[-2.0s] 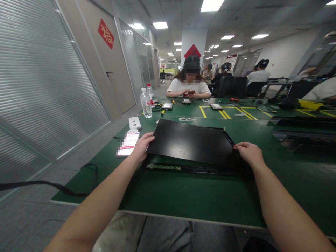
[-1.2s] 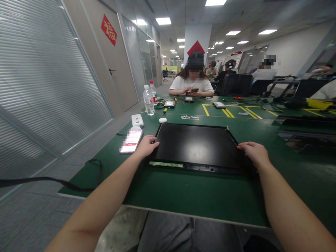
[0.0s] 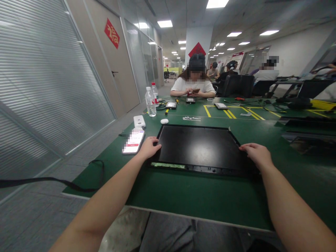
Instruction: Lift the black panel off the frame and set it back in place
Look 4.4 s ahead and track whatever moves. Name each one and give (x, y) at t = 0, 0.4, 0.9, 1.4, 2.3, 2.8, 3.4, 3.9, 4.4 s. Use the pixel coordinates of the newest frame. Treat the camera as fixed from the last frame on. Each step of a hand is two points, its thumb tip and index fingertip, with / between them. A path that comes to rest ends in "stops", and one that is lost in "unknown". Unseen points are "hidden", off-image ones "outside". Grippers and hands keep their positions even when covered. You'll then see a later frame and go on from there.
left hand: (161, 146)/(161, 144) (161, 146)/(161, 143) (165, 149)/(165, 143) (163, 162)/(168, 151) (163, 161)/(169, 149) (158, 144)/(157, 139) (155, 144)/(156, 141) (156, 145)/(158, 143) (158, 141)/(161, 136)
right hand: (242, 148)/(241, 148) (243, 148)/(241, 149) (242, 148)/(241, 148) (242, 148)/(242, 148) (241, 148)/(241, 148) (245, 148)/(243, 147) (243, 155)/(236, 149) stops

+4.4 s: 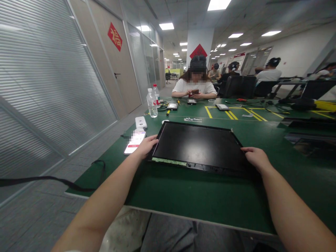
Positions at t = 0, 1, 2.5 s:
left hand: (159, 142)/(162, 137) (164, 139)/(163, 134) (165, 142)/(166, 131)

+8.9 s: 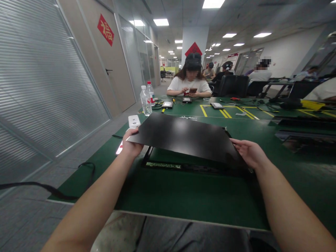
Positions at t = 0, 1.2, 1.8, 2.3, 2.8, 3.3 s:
flat black panel: (185, 137) (189, 139) (191, 141) stops
left hand: (139, 130)/(141, 125) (153, 138)/(157, 129) (155, 139)/(159, 130) (155, 139)/(159, 130) (158, 137)/(159, 132) (158, 137)/(158, 131)
right hand: (235, 143)/(230, 139) (238, 144)/(239, 143) (238, 144)/(238, 145) (237, 146)/(237, 147) stops

